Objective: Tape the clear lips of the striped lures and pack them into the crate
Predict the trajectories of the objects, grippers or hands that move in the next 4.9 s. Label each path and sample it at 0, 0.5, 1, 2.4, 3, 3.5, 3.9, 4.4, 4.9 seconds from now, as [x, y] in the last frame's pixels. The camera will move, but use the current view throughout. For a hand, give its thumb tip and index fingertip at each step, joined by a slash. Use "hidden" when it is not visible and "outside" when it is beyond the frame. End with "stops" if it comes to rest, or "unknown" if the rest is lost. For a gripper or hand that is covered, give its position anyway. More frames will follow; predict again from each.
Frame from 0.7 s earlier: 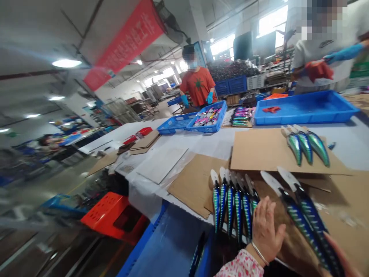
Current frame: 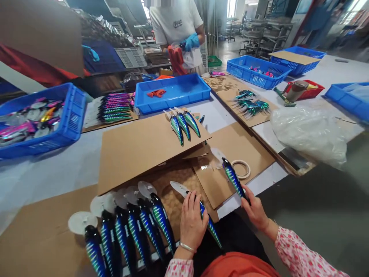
blue-green striped lure: [205, 217] [204, 218] [202, 220] [197, 221] [204, 231] [202, 233] stops
blue-green striped lure: [234, 179] [249, 157] [248, 161] stops
masking tape roll: [240, 169] [240, 169] [223, 185] [214, 179] [224, 175] stops
left hand: [202, 208]/[201, 195] [202, 209]/[201, 196] [202, 212]/[200, 198] [180, 203]/[181, 204] [184, 199]/[184, 199] [184, 200]/[185, 199] [183, 199]/[184, 196] [180, 201]/[182, 199] [181, 200]/[181, 199]
right hand: [243, 198]/[240, 185] [261, 166]/[256, 159] [224, 193]/[225, 193] [224, 176]/[220, 176] [192, 196]/[189, 195] [189, 196]/[187, 197] [187, 197]/[185, 197] [185, 198]/[185, 199] [186, 200]/[185, 202]

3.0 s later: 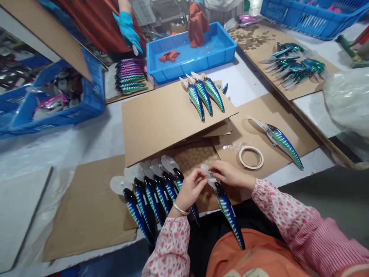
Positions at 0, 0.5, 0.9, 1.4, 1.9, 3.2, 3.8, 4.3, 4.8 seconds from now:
blue-green striped lure: [228, 212] [226, 213] [226, 213] [225, 213] [224, 214] [222, 218] [204, 195] [191, 188] [195, 184]
blue-green striped lure: [285, 145] [285, 145] [285, 145] [285, 145] [285, 145] [285, 145] [285, 145] [278, 162] [228, 203]
left hand: [207, 179]/[206, 178] [206, 178]/[207, 177] [204, 176]/[205, 174] [202, 178]/[203, 176] [203, 178]/[203, 177] [202, 177]/[201, 172] [205, 193]/[204, 179] [202, 191]/[200, 178] [228, 193]/[229, 180]
right hand: [214, 175]/[210, 174] [210, 175]/[209, 175] [209, 176]/[207, 176] [207, 176]/[207, 177] [208, 178]/[207, 179] [216, 207]/[212, 188] [238, 152]/[236, 146] [275, 163]/[279, 154] [246, 184]/[242, 177]

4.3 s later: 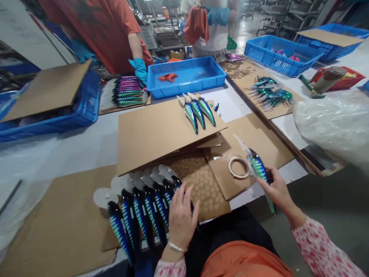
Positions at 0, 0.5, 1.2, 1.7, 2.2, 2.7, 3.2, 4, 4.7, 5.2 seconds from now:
blue-green striped lure: [183, 194] [188, 183] stops
blue-green striped lure: [260, 171] [217, 212] [219, 209] [219, 209] [219, 209] [221, 217] [219, 218] [218, 220] stops
masking tape roll: [239, 167] [239, 167] [228, 185] [232, 186] [235, 171] [245, 167] stops
left hand: [193, 201]/[191, 188] [218, 203]/[218, 190] [219, 195]/[220, 192] [216, 199]/[217, 200] [203, 181]/[205, 181] [205, 188]/[204, 187] [204, 189]/[206, 188] [203, 185]/[205, 176] [202, 184]/[202, 185] [199, 184]/[204, 177]
right hand: [258, 172]/[261, 164] [234, 192]/[230, 187] [231, 198]/[232, 198] [228, 193]/[227, 193] [246, 167]/[242, 166] [217, 184]/[216, 182] [207, 183]/[208, 185] [208, 185]/[209, 186] [206, 185]/[206, 187] [206, 186]/[205, 188]

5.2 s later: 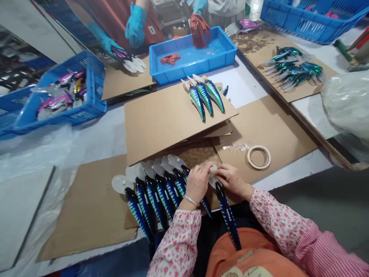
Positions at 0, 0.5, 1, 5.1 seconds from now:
blue-green striped lure: [227, 212] [226, 212] [227, 213] [193, 195]
left hand: [209, 173]/[213, 166] [210, 178]/[212, 175] [210, 174]/[211, 169] [190, 188]/[188, 180]
right hand: [216, 175]/[215, 177] [215, 174]/[215, 177] [217, 177]/[217, 178] [308, 70]/[298, 75]

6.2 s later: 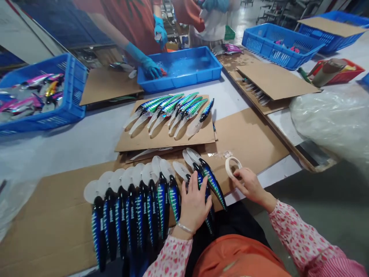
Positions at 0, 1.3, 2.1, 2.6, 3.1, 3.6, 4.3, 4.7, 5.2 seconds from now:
masking tape roll: [234, 168] [227, 183] [242, 164] [254, 154] stops
blue-green striped lure: [199, 200] [196, 205] [196, 205] [196, 205] [196, 205] [196, 205] [205, 226] stops
blue-green striped lure: [205, 186] [205, 186] [205, 186] [200, 189] [213, 175] [224, 163] stops
blue-green striped lure: [213, 182] [213, 182] [213, 182] [206, 178] [225, 170] [243, 162] stops
left hand: [209, 193]/[208, 177] [212, 198]/[214, 198] [186, 190]/[188, 190] [183, 173]/[184, 172] [186, 177]/[187, 175] [183, 176]/[184, 174] [192, 193]/[192, 192] [193, 197]/[193, 196] [190, 185]/[192, 185]
right hand: [234, 179]/[234, 179] [224, 196]/[225, 196] [249, 159]/[246, 154] [211, 204]/[204, 180] unknown

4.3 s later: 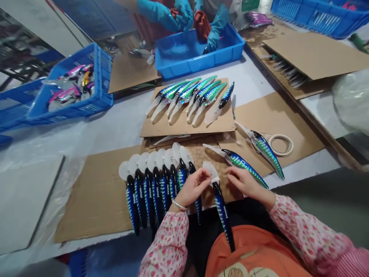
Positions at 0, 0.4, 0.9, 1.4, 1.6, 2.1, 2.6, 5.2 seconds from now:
masking tape roll: [280, 145] [280, 145] [280, 145] [280, 145] [280, 145] [280, 145] [280, 145] [288, 143]
blue-green striped lure: [223, 212] [223, 213] [222, 211] [222, 210] [222, 211] [221, 212] [220, 212] [199, 190]
left hand: [212, 181]/[211, 179] [212, 184]/[212, 183] [208, 172]/[210, 172] [207, 172]/[208, 163] [207, 173]/[210, 167] [206, 173]/[207, 173] [203, 173]/[207, 165] [202, 185]/[195, 172]
right hand: [227, 179]/[223, 180] [213, 172]/[211, 172] [213, 171]/[210, 171] [214, 173]/[212, 172] [214, 173]/[213, 173] [212, 173]/[211, 176] [210, 175]/[209, 178] [281, 153]/[281, 154]

